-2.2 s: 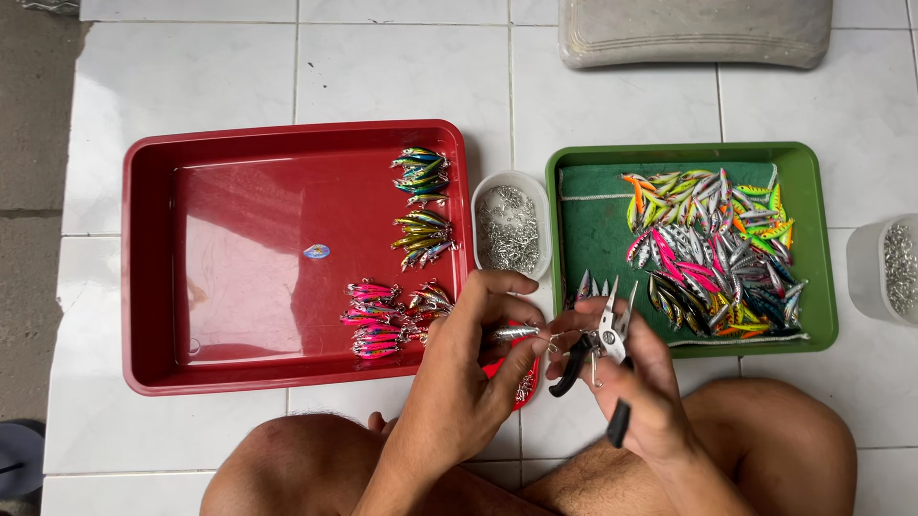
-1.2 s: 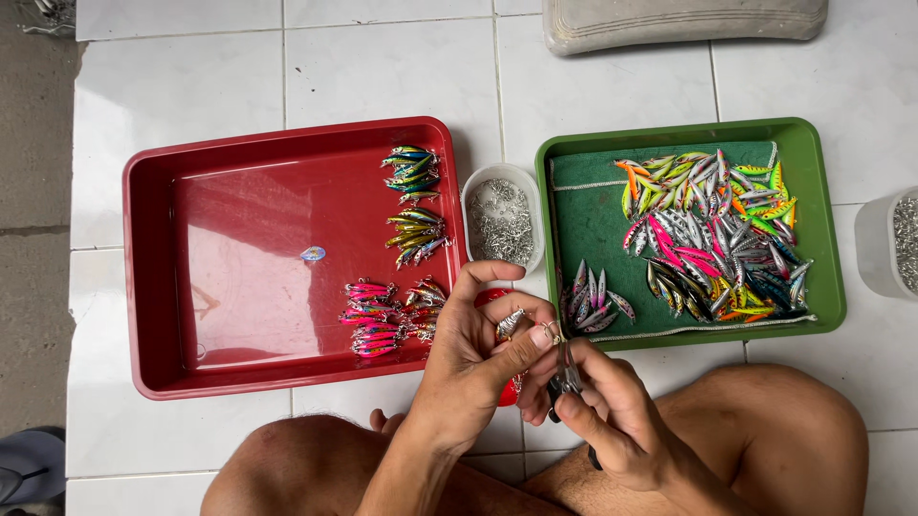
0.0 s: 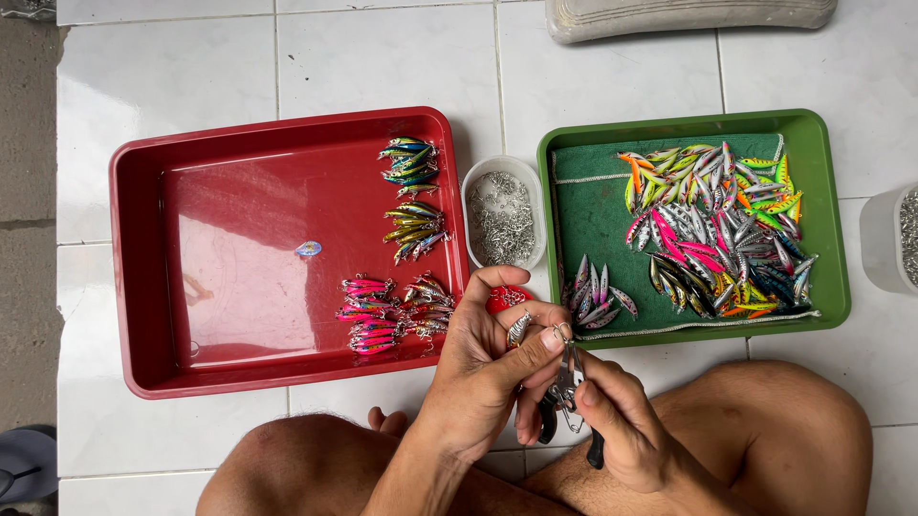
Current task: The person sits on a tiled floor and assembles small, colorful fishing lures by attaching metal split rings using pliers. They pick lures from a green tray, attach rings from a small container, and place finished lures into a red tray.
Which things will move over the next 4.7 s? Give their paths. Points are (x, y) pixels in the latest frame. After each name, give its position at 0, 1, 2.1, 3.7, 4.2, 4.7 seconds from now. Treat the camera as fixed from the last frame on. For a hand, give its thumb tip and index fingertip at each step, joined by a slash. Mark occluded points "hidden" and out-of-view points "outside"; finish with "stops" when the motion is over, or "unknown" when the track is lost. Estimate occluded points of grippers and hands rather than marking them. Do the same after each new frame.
black-handled split ring pliers: (568, 384) (577, 342) (551, 335) (554, 335) (580, 368) (554, 335)
silver fishing lure: (519, 328) (500, 313) (526, 290) (533, 293) (538, 294) (539, 297)
left hand: (560, 336)/(524, 288) (480, 356)/(492, 327) (527, 311)/(534, 304) (534, 315)/(539, 308) stops
right hand: (583, 389)/(526, 396) (583, 319)/(542, 323) (550, 339)/(537, 367) (554, 345)/(555, 372) (572, 343)/(555, 391) (556, 348)/(556, 355)

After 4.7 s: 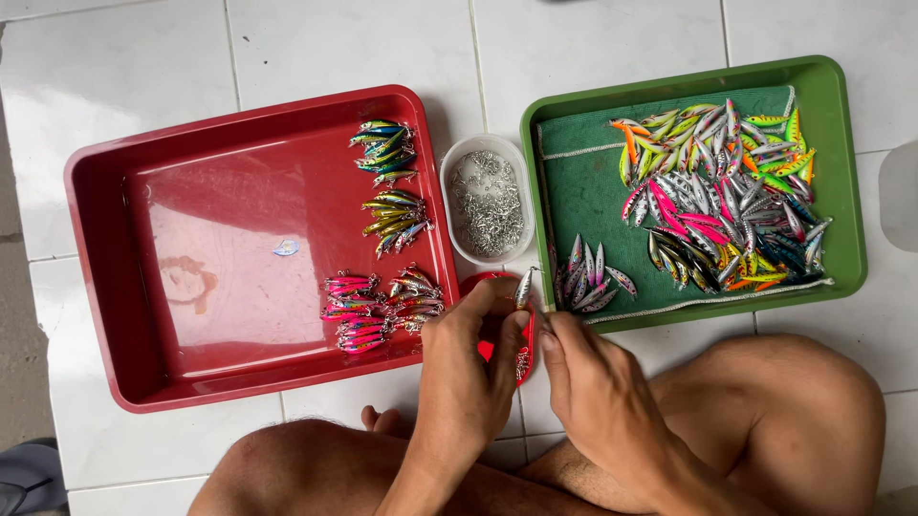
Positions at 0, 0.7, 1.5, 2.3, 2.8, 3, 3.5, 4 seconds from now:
black-handled split ring pliers: (545, 324) (542, 344) (540, 337) (553, 340) (545, 339) (552, 337) (542, 336) (557, 340)
left hand: (519, 308)/(528, 298) (512, 308)/(517, 300) (515, 301)/(514, 307) (519, 299)/(525, 296) (524, 298)/(527, 300) (522, 298)/(524, 293) (512, 302)/(506, 290) (314, 280)/(322, 289)
right hand: (547, 338)/(548, 345) (542, 329)/(526, 373) (533, 326)/(533, 371) (553, 317)/(535, 365) (546, 316)/(523, 362) (556, 315)/(535, 362) (540, 323)/(523, 369) (541, 314)/(527, 339)

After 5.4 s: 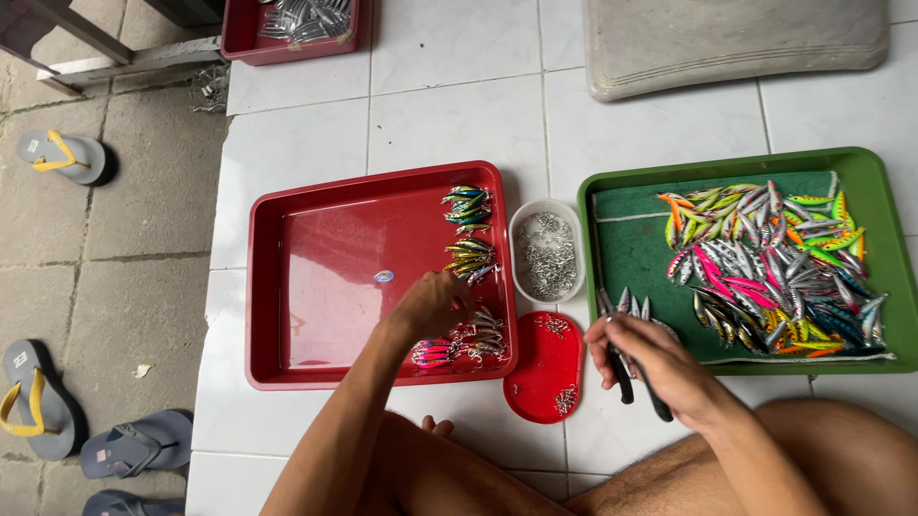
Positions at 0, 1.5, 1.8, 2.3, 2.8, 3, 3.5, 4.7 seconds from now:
black-handled split ring pliers: (617, 341) (624, 403) (617, 404) (602, 407) (621, 410) (615, 405) (610, 400) (619, 336)
white spotted fishing lure: hidden (509, 287) (521, 286) (534, 297) (538, 319) hidden hidden (533, 329)
left hand: (465, 311)/(475, 313) (502, 275)/(526, 264) (512, 280)/(535, 272) (523, 290)/(549, 283) (555, 321)/(558, 311) (555, 332)/(556, 321) (533, 384)/(565, 352) (584, 340)/(557, 286)
right hand: (611, 324)/(588, 341) (613, 422)/(612, 394) (617, 424)/(617, 391) (610, 425)/(606, 400) (600, 419)/(609, 408) (596, 405)/(609, 408) (606, 396)/(602, 408) (585, 371)/(596, 341)

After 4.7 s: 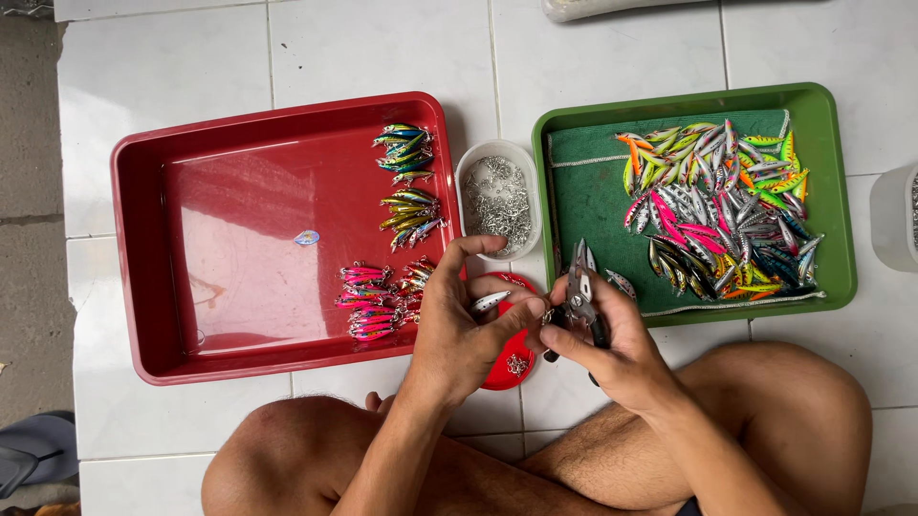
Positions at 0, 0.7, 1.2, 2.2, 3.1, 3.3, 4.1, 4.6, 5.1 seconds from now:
black-handled split ring pliers: (579, 298) (578, 325) (592, 302) (594, 332) (570, 327) (568, 329) (564, 328) (586, 347) (585, 346)
white spotted fishing lure: (489, 301) (489, 296) (497, 299) (511, 298) (497, 279) (498, 282) (504, 287) (503, 300) (504, 301)
left hand: (548, 311)/(515, 248) (540, 287)/(491, 243) (555, 295)/(506, 247) (562, 315)/(553, 285) (527, 275)/(532, 257) (531, 280)/(532, 259) (540, 282)/(543, 279) (544, 308)/(551, 303) (542, 303)/(552, 306)
right hand: (544, 339)/(554, 304) (536, 337)/(547, 313) (558, 323)/(572, 296) (572, 311)/(578, 314) (577, 332)/(549, 347) (581, 329)/(553, 354) (578, 326)/(545, 343) (605, 340)/(565, 371) (604, 343)/(561, 373)

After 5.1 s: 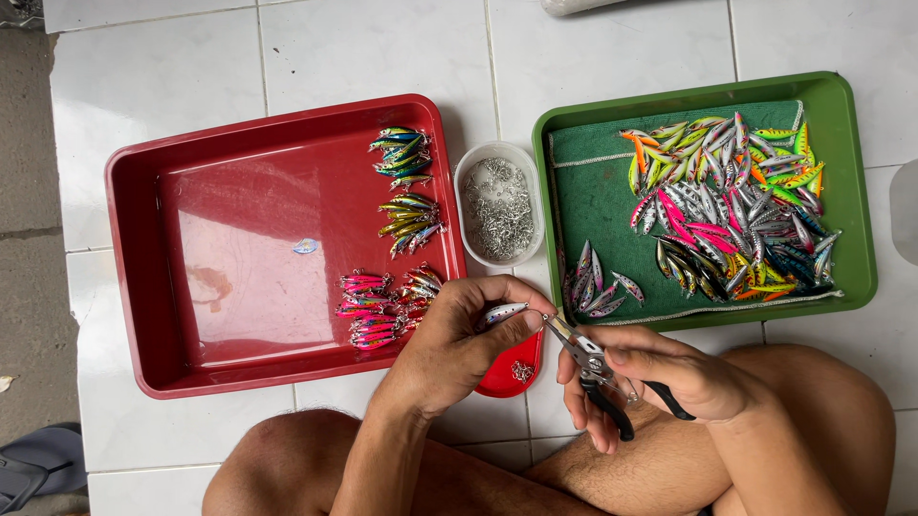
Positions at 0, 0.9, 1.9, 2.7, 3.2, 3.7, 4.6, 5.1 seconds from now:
black-handled split ring pliers: (590, 360) (583, 351) (580, 343) (577, 353) (558, 335) (559, 351) stops
left hand: (543, 314)/(553, 317) (541, 305)/(548, 304) (539, 300)/(549, 303) (540, 296)/(545, 294) (546, 297)/(539, 309) (546, 297)/(548, 302) stops
right hand: (609, 357)/(565, 387) (600, 349)/(558, 374) (596, 344)/(554, 364) (587, 333)/(560, 367) (567, 336)/(532, 363) (575, 346)/(536, 366) stops

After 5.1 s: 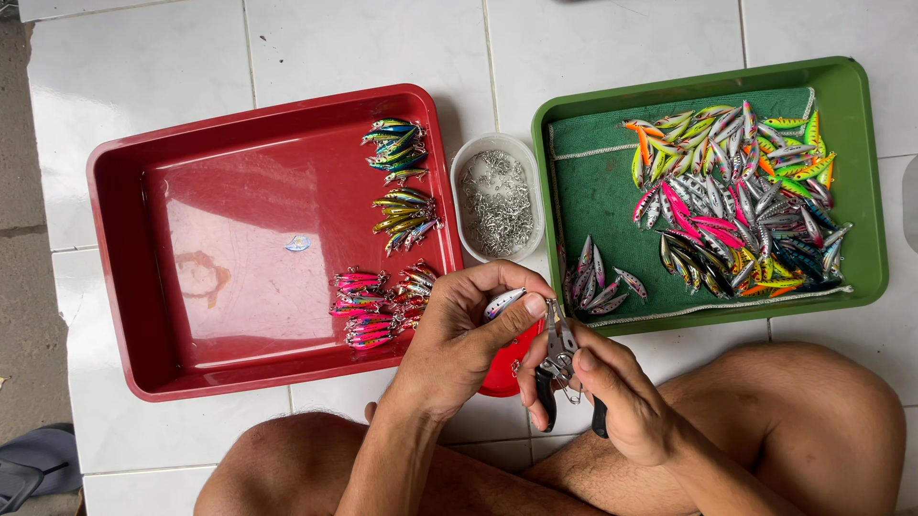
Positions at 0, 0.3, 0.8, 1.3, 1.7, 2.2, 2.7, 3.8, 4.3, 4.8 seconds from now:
black-handled split ring pliers: (559, 351) (560, 350) (560, 350) (558, 348) (570, 338) (562, 324) (556, 317) (556, 325) (569, 340) (562, 319)
white spotted fishing lure: (503, 302) (503, 302) (503, 301) (502, 301) (519, 292) (504, 289) (503, 293) hidden hidden hidden
left hand: (547, 302)/(552, 301) (546, 301)/(552, 300) (546, 300)/(551, 301) (547, 298)/(552, 300) (513, 270)/(527, 254) (527, 285)/(529, 290) (525, 283)/(523, 297) (535, 306)/(519, 302) (528, 301)/(518, 303) (540, 309)/(525, 310)
right hand: (578, 358)/(533, 371) (576, 356)/(534, 373) (574, 355)/(536, 375) (574, 354)/(533, 370) (583, 336)/(548, 363) (568, 322)/(547, 359) (564, 322)/(549, 361) (561, 324)/(558, 355) (571, 321)/(551, 357) (567, 330)/(568, 348)

